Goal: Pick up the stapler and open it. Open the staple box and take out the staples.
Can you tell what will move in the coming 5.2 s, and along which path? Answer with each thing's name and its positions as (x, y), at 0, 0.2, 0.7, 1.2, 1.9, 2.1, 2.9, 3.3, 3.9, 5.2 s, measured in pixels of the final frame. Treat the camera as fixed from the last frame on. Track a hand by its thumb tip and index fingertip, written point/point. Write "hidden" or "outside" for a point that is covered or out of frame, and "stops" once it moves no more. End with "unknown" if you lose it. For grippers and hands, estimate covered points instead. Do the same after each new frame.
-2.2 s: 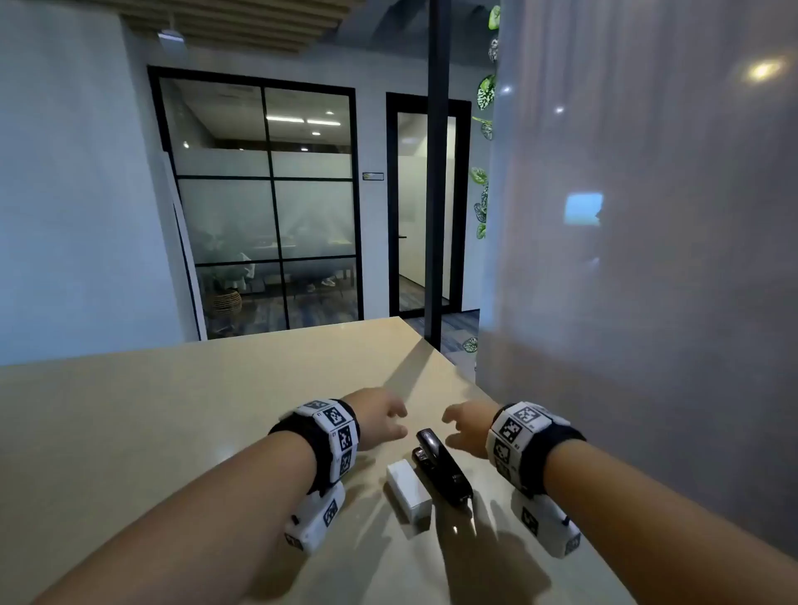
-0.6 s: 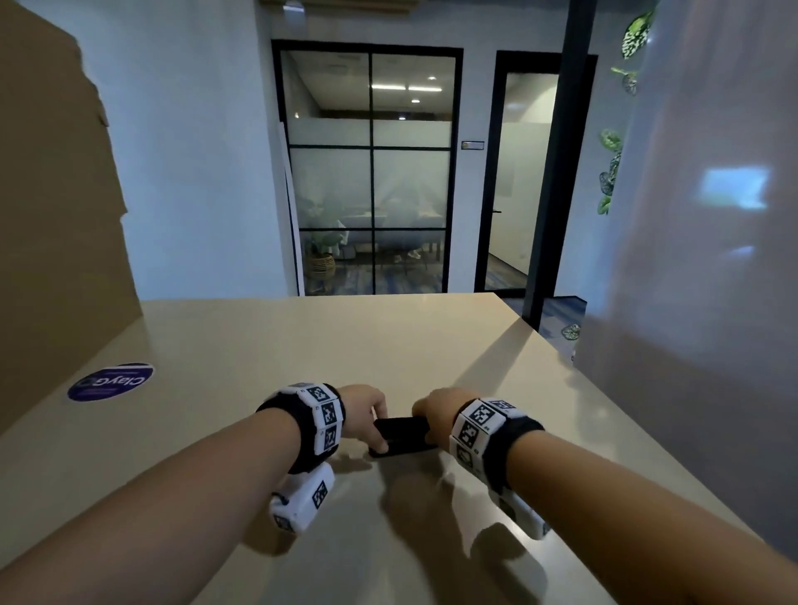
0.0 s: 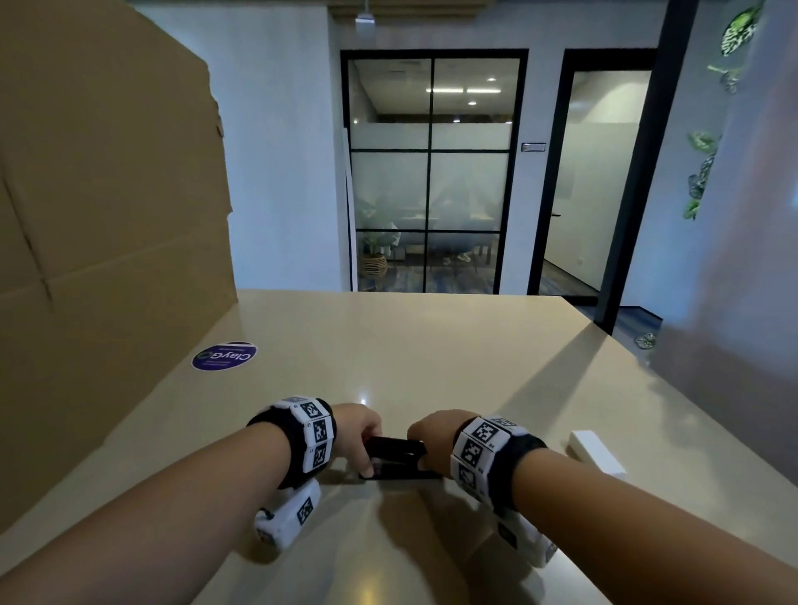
black stapler: (401, 458) (391, 460) (404, 461) (421, 464) (439, 468) (439, 468) (446, 469) (431, 469) stops
small white staple box: (596, 455) (596, 455) (596, 455) (596, 455) (596, 455) (592, 454) (578, 447) (507, 408) (418, 400) (416, 429)
left hand: (369, 472)/(376, 447) (366, 475)/(368, 454) (365, 475)/(369, 459) (369, 475)/(369, 457) (370, 473)/(371, 455) (371, 475)/(372, 453) (387, 478)/(381, 451) (402, 414)/(386, 412) (419, 423)/(420, 402) (419, 429)/(419, 401)
right hand: (423, 461)/(422, 449) (404, 467)/(408, 445) (398, 429)/(405, 417) (454, 417)/(451, 401) (516, 479)/(511, 467) (509, 470)/(510, 462) (591, 473)/(580, 426) (503, 402)/(505, 396) (417, 406)/(426, 381) (422, 406)/(408, 406)

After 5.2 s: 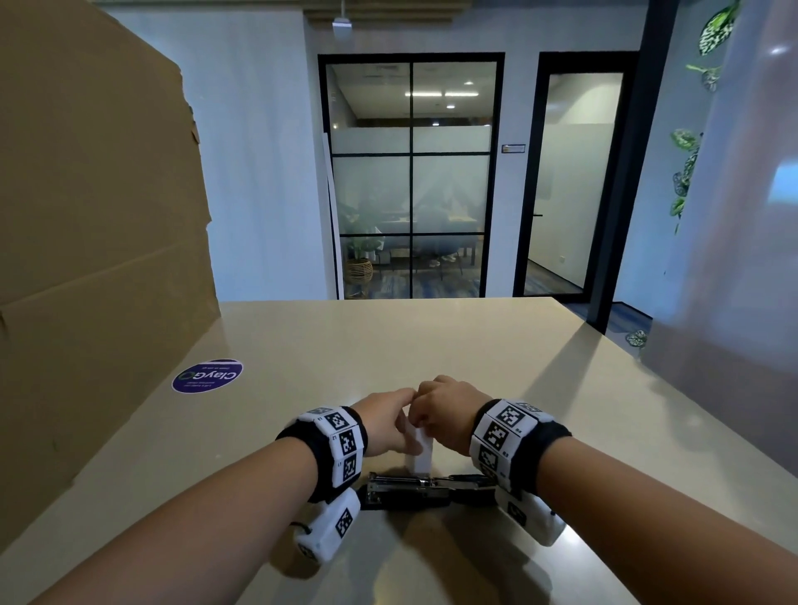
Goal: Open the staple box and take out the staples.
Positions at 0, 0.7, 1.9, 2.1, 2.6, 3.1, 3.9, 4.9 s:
left hand: (422, 449)/(420, 418) (421, 436)/(411, 402) (417, 441)/(404, 425) (416, 442)/(407, 425) (420, 441)/(411, 416) (420, 441)/(422, 411) stops
right hand: (424, 424)/(409, 424) (418, 421)/(424, 422) (419, 436)/(401, 431) (412, 434)/(406, 430) (418, 439)/(417, 434) (424, 432)/(425, 430) (419, 429)/(422, 424) (411, 432)/(419, 431)

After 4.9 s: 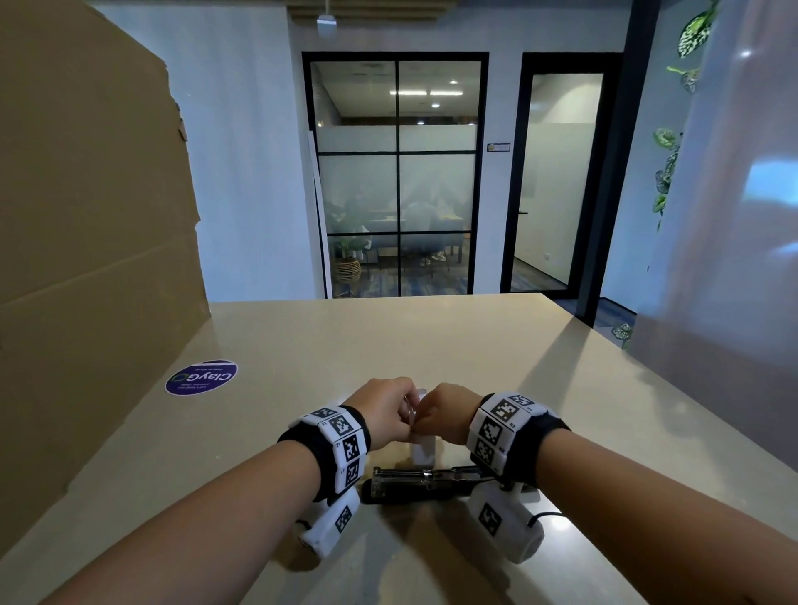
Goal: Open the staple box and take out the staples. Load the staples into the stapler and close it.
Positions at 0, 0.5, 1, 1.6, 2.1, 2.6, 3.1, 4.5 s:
left hand: (423, 436)/(420, 409) (426, 439)/(413, 415) (424, 437)/(418, 412) (425, 436)/(414, 406) (426, 434)/(419, 420) (426, 437)/(412, 400) (426, 436)/(413, 403) (408, 456)/(396, 462)
right hand: (414, 426)/(421, 425) (415, 437)/(416, 427) (421, 395)/(420, 398) (452, 365)/(443, 364) (428, 417)/(423, 422) (421, 408)/(424, 412) (421, 417)/(422, 414) (423, 423)/(430, 404)

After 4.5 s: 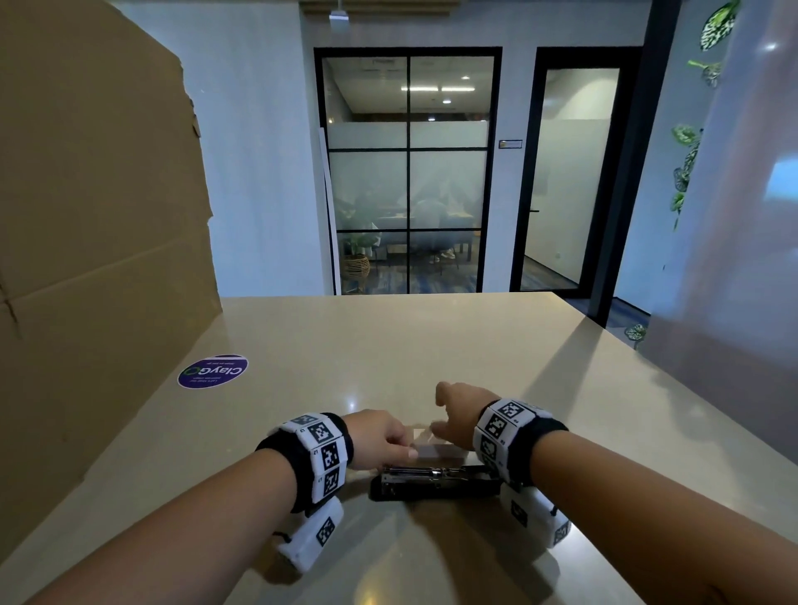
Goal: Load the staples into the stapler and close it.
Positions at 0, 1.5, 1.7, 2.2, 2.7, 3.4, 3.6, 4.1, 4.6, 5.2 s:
black stapler: (441, 483) (421, 491) (421, 491) (420, 491) (445, 483) (436, 480) (419, 479) (403, 482) (404, 484) (417, 479)
left hand: (417, 454)/(405, 459) (391, 489)/(385, 468) (389, 490)/(385, 468) (389, 490)/(384, 469) (390, 491)/(385, 470) (391, 490)/(385, 466) (388, 488)/(385, 468) (377, 490)/(379, 475) (383, 497)/(379, 478) (388, 495)/(385, 473)
right hand: (433, 421)/(440, 403) (409, 460)/(401, 452) (405, 460)/(399, 455) (405, 469)/(401, 462) (493, 490)/(480, 444) (444, 435)/(438, 413) (416, 464)/(405, 442) (411, 482)/(388, 467) (414, 484)/(388, 473) (433, 481)/(408, 461)

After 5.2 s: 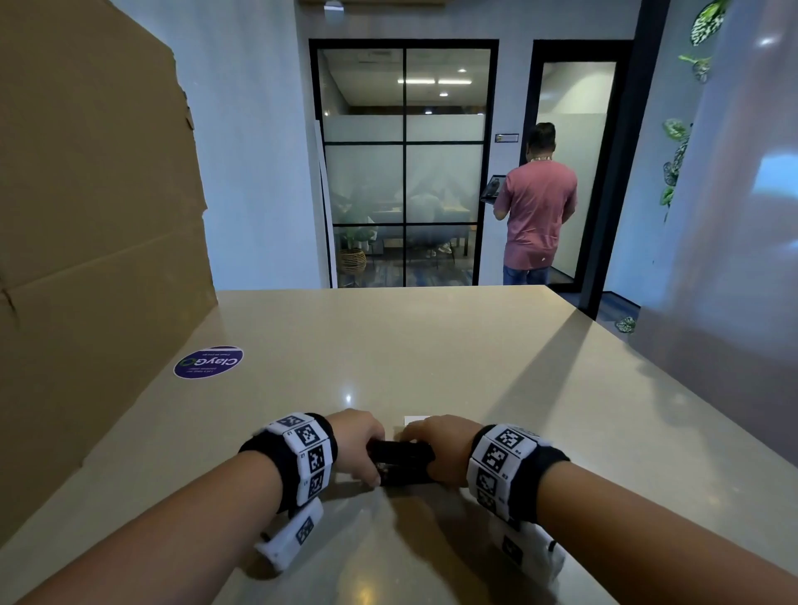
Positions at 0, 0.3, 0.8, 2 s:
black stapler: (405, 462) (435, 463) (540, 446) (626, 432)
small white staple box: (416, 422) (416, 422) (482, 430) (626, 455)
left hand: (378, 478)/(376, 458) (394, 423)/(404, 430) (462, 435)/(460, 433) (599, 460)/(614, 457)
right hand: (421, 465)/(399, 446) (458, 457)/(433, 443) (568, 447)/(546, 430) (626, 447)/(638, 435)

